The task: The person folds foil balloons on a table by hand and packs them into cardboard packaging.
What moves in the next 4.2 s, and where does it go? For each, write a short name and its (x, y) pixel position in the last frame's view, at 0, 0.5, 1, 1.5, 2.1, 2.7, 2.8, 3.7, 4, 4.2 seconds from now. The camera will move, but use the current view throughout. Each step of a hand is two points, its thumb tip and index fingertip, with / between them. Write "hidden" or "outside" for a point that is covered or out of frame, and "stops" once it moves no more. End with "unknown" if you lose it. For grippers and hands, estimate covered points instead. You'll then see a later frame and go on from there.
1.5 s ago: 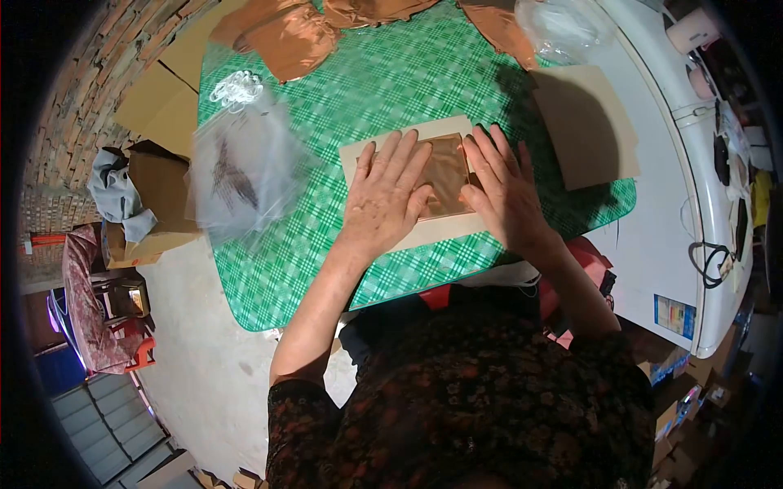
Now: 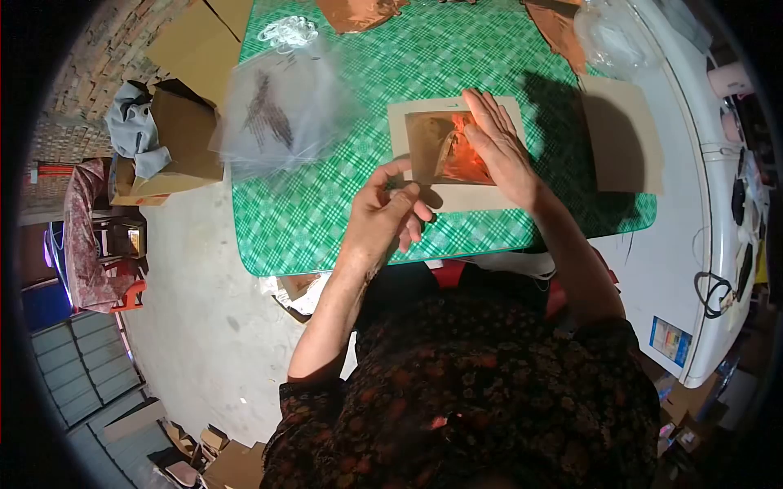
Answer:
folded copper foil balloon: (453, 148) (453, 148) (449, 152) (449, 154) (450, 152) (450, 153) (450, 152) (454, 149) (465, 152) (468, 151)
left hand: (412, 185)/(411, 165) (415, 178)/(419, 167) (419, 181)/(423, 189) (421, 178)/(423, 191) (420, 179)/(414, 182) (417, 179)/(412, 195) (418, 177)/(412, 192) (468, 174)/(446, 115) (465, 171)/(451, 118) (464, 170)/(453, 118)
right hand: (467, 131)/(468, 95) (469, 136)/(461, 105) (448, 152)/(445, 110) (440, 159)/(442, 112) stops

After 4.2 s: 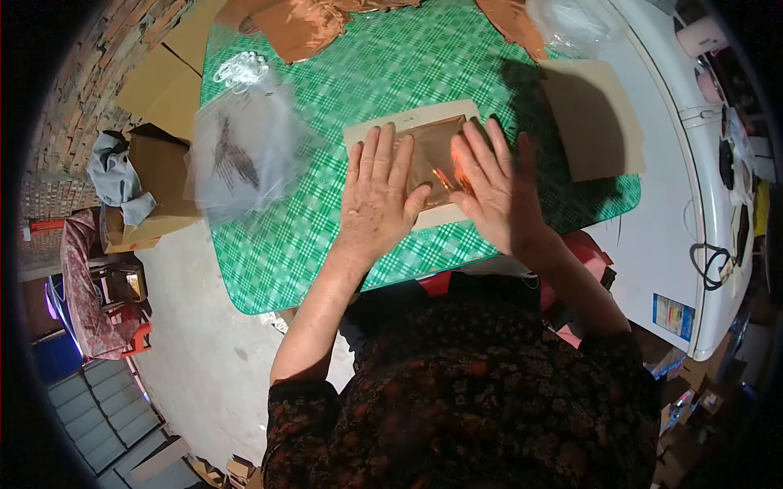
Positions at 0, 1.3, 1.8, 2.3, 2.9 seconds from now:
folded copper foil balloon: (427, 166) (424, 168) (434, 224) (441, 243) (441, 241)
beige cardboard sheet: (418, 169) (420, 167) (423, 223) (434, 245) (432, 240)
left hand: (426, 186)/(407, 135) (430, 175)/(434, 131) (436, 234)/(441, 188) (443, 256)/(443, 207) unknown
right hand: (455, 195)/(460, 141) (451, 186)/(456, 129) (493, 259)/(494, 234) (460, 288)/(456, 273) (456, 272)/(449, 248)

